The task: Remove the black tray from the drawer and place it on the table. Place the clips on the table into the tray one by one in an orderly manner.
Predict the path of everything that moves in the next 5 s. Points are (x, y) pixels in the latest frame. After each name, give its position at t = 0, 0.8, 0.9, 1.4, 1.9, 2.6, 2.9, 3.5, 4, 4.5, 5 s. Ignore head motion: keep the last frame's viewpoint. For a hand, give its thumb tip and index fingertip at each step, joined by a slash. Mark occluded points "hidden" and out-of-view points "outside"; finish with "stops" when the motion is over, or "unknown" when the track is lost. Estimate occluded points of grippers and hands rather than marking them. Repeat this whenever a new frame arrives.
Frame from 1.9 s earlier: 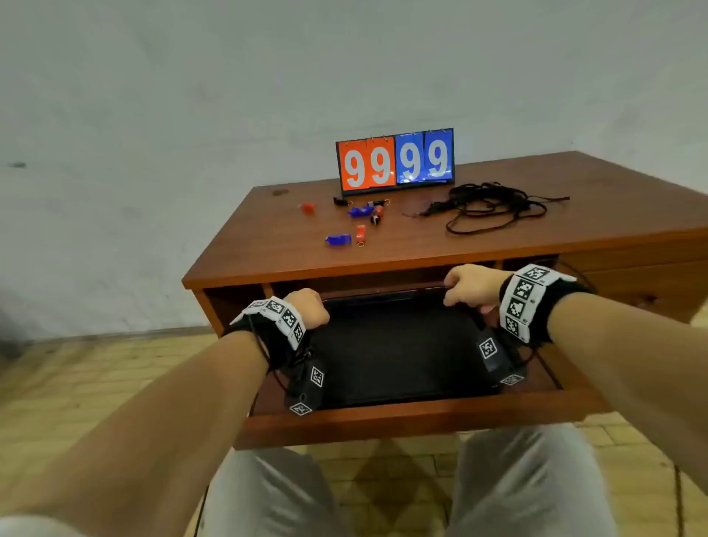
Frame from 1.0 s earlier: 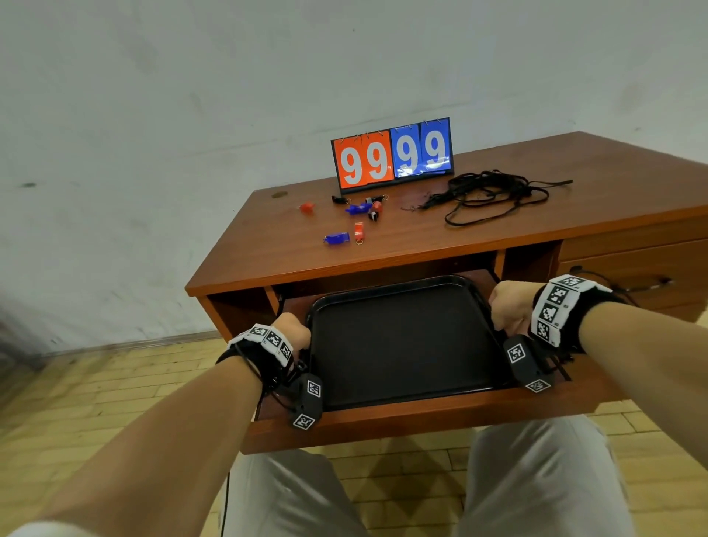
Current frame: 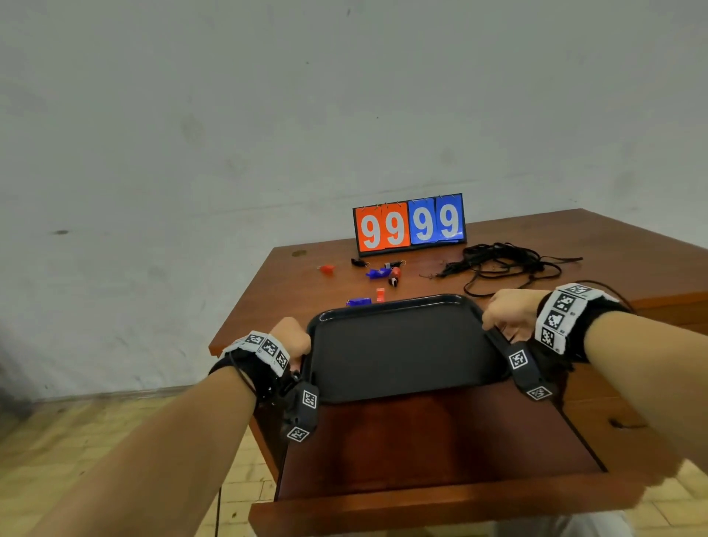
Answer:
black tray: (403, 348) (396, 323) (397, 321) (393, 299) (386, 291) (383, 287) (385, 289) (389, 297) stops
blue whistle clip: (360, 301) (360, 301) (360, 301) (360, 301) (360, 301) (360, 301) (360, 301) (360, 301) (360, 301) (341, 279) (337, 287)
left hand: (300, 351)/(296, 347) (314, 331)/(307, 327) (315, 331)/(307, 326) (325, 307)/(314, 305) (328, 301)/(321, 305) (329, 286)/(327, 282) (346, 269)/(346, 274) (363, 268)/(363, 273) (363, 265)/(364, 270) (338, 249)/(340, 246) (324, 261)/(321, 256)
right hand: (487, 331)/(489, 331) (465, 305)/(465, 295) (465, 303)/(463, 294) (450, 282)/(449, 277) (441, 279)/(441, 274) (423, 266)/(423, 258) (405, 262)/(400, 248) (400, 258)/(395, 247) (397, 260)/(392, 250) (376, 259)/(373, 249) (364, 260)/(358, 261)

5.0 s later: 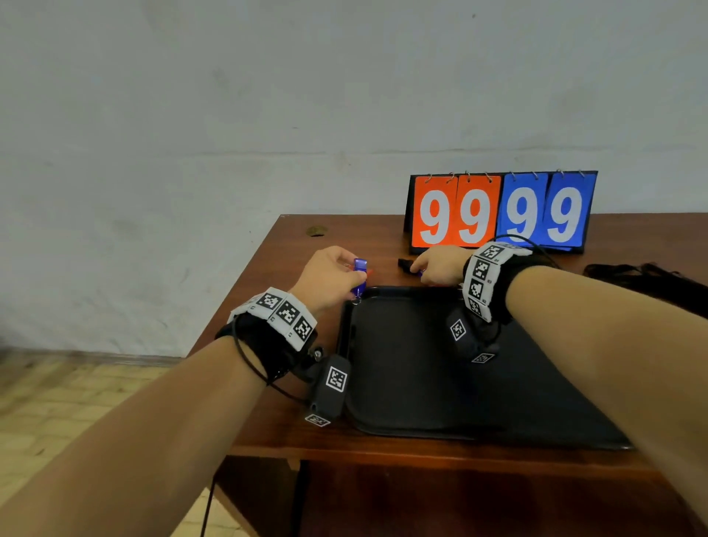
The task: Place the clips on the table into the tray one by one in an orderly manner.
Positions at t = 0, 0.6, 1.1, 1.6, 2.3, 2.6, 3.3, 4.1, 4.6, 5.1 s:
blue whistle clip: (361, 275) (356, 281) (359, 285) (368, 295) (373, 301) (372, 298) (374, 315) (377, 313) (377, 312) (383, 315)
blue whistle clip: (423, 274) (423, 271) (427, 260) (426, 270) (410, 308) (409, 296) (407, 319) (388, 314) (388, 313) (394, 315)
left hand: (363, 273)/(357, 262) (360, 275)/(351, 268) (363, 286)/(360, 276) (366, 300)/(374, 290) (378, 312)/(381, 298) (374, 310)/(379, 292) (373, 313)/(378, 299) (372, 315)/(377, 301) (370, 314)/(376, 302) (384, 294)/(386, 280)
right hand: (427, 275)/(414, 270) (431, 278)/(420, 271) (433, 251)/(427, 245) (450, 271)/(432, 256) (420, 313)/(402, 297) (415, 302)/(394, 287) (409, 330)/(393, 299) (394, 315)/(388, 307) (391, 313)/(387, 305) (415, 306)/(412, 297)

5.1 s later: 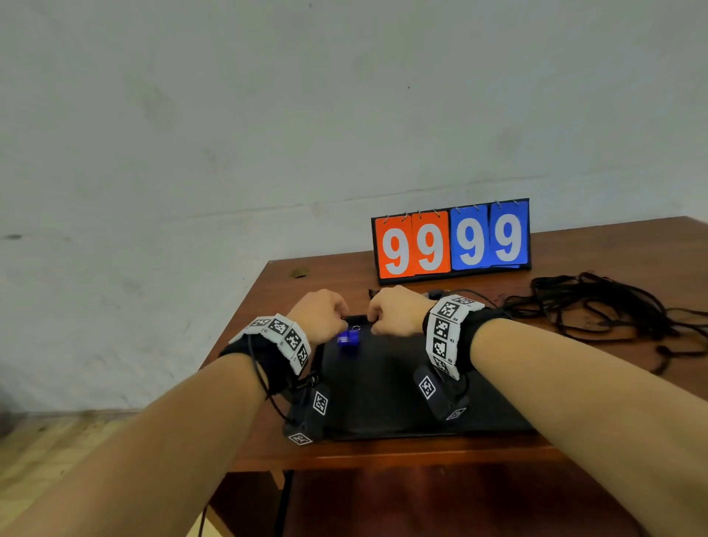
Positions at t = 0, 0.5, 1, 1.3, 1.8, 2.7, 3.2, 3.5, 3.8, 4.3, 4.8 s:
blue whistle clip: (414, 302) (414, 302) (422, 302) (422, 299) (402, 279) (370, 281) (386, 283) (388, 291) (387, 293) (393, 299) (369, 309)
red whistle clip: hidden (457, 306) (455, 302) (452, 302) (446, 293) (434, 274) (425, 286) (417, 288) (409, 294) (407, 299) (405, 304)
left hand: (346, 322)/(349, 310) (412, 300)/(415, 297) (416, 300)/(419, 297) (417, 310)/(416, 306) (400, 290)/(405, 284) (367, 283)/(369, 274) (386, 295)/(381, 280) (381, 303)/(379, 286) (390, 302)/(384, 289) (394, 323)/(393, 299) (375, 315)/(374, 311)
right hand: (372, 330)/(372, 322) (468, 298)/(462, 288) (469, 304)/(460, 290) (467, 307)/(458, 293) (445, 312)/(438, 305) (433, 285)/(425, 272) (427, 290)/(421, 278) (426, 294)/(413, 280) (422, 301)/(405, 287) (399, 308)/(402, 292) (403, 311)/(406, 305)

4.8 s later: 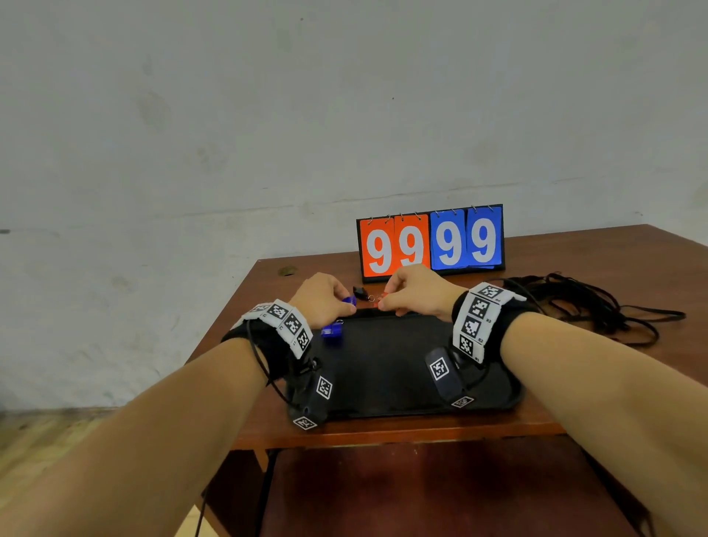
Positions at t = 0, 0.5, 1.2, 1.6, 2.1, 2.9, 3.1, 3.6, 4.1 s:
blue whistle clip: (350, 302) (355, 321) (347, 327) stops
red whistle clip: (383, 297) (372, 321) (366, 325) (358, 324) stops
left hand: (355, 307)/(354, 304) (358, 329)/(354, 320) (333, 328)/(336, 316) (333, 338)/(335, 319) (334, 335)/(336, 318) (301, 299)/(311, 301) (304, 300)/(314, 300) (319, 307)/(332, 290) (321, 309)/(323, 309)
right hand: (380, 303)/(383, 298) (371, 331)/(370, 318) (365, 335)/(361, 316) (352, 333)/(351, 317) (348, 332)/(346, 317) (379, 297)/(373, 288) (390, 289)/(376, 284) (397, 293)/(382, 287) (381, 292)/(366, 286)

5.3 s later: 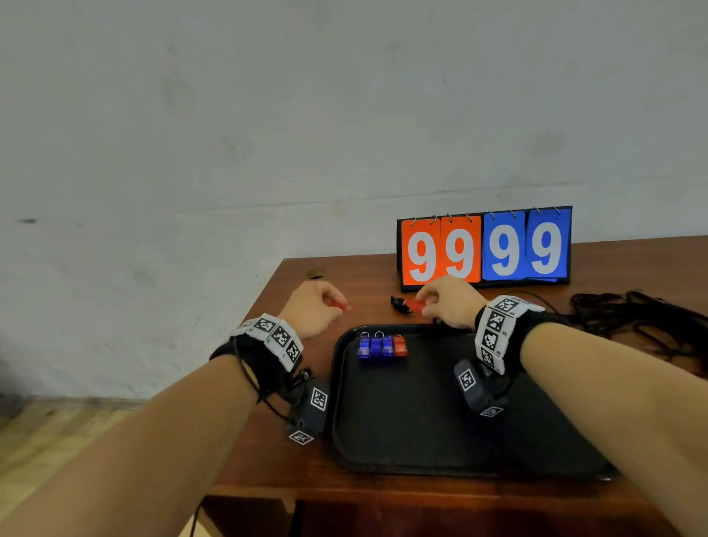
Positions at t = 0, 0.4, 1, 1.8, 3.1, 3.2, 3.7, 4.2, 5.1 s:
red whistle clip: (338, 304) (361, 300) (426, 312) (422, 328) (419, 345) (413, 345) stops
red whistle clip: (416, 306) (435, 298) (468, 315) (448, 331) (440, 342) (440, 342) (427, 344) stops
left hand: (340, 312)/(347, 306) (367, 308)/(368, 296) (424, 315)/(428, 306) (422, 339)/(421, 325) (414, 349)/(421, 326) (403, 343)/(411, 324) (397, 352)/(393, 328) (398, 354)/(396, 332) (453, 320)/(448, 313)
right hand: (422, 311)/(416, 296) (436, 298)/(434, 292) (476, 314)/(467, 305) (444, 338)/(447, 335) (437, 353)/(436, 334) (439, 354)/(436, 335) (421, 354)/(416, 330) (413, 353)/(407, 336) (501, 319)/(491, 305)

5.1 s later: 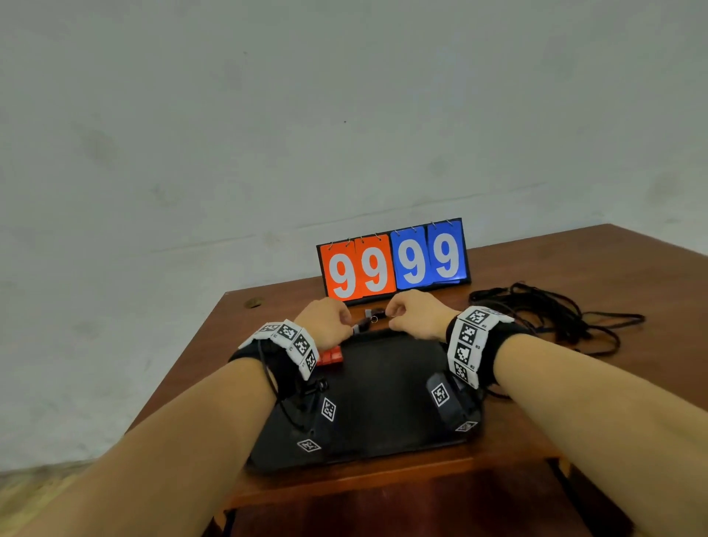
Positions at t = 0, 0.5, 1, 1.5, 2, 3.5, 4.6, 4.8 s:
black whistle clip: (325, 320) (325, 320) (325, 320) (338, 309) (328, 315) (355, 300) (339, 321) (346, 323)
black whistle clip: (376, 314) (376, 314) (376, 314) (371, 311) (370, 314) (368, 302) (375, 322) (374, 325)
left hand: (353, 329)/(351, 324) (369, 328)/(368, 326) (368, 325)/(369, 331) (328, 309)/(346, 309) (321, 309)/(329, 296) (353, 312)/(358, 304) (344, 330)/(343, 317) (350, 332)/(351, 316)
right hand: (390, 323)/(385, 312) (397, 320)/(393, 308) (397, 321)/(393, 309) (373, 315)/(369, 304) (372, 323)/(368, 320) (367, 297)/(361, 294) (370, 329)/(372, 317) (367, 333)/(371, 321)

